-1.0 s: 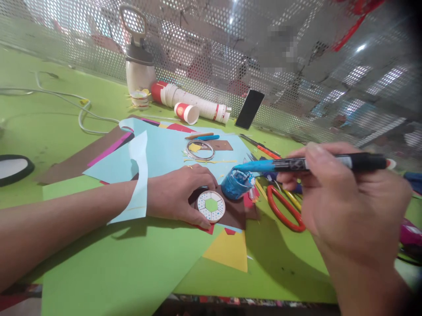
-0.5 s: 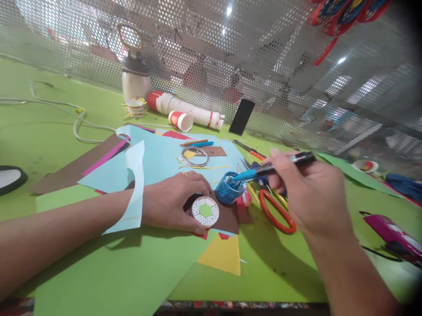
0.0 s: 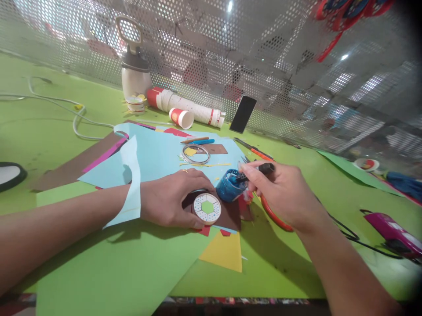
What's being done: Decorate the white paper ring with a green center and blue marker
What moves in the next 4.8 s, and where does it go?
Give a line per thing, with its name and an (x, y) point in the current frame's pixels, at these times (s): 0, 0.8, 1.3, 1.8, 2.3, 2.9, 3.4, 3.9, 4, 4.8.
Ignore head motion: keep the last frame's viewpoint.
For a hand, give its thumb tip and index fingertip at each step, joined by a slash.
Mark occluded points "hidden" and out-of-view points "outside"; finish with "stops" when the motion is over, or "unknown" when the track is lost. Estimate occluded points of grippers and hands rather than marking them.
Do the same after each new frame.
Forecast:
black marker with blue tip: (254, 173) (282, 160) (251, 184) (242, 184) (241, 187) (240, 187) (243, 185) (240, 186) stops
right hand: (243, 167)/(248, 187) (285, 141)/(277, 162) (237, 179)/(240, 189) (227, 185)/(231, 189) (226, 188)/(229, 191) (225, 187)/(230, 191) (231, 180)/(235, 194) (226, 184)/(231, 195) (226, 184)/(232, 197) (222, 185)/(231, 198)

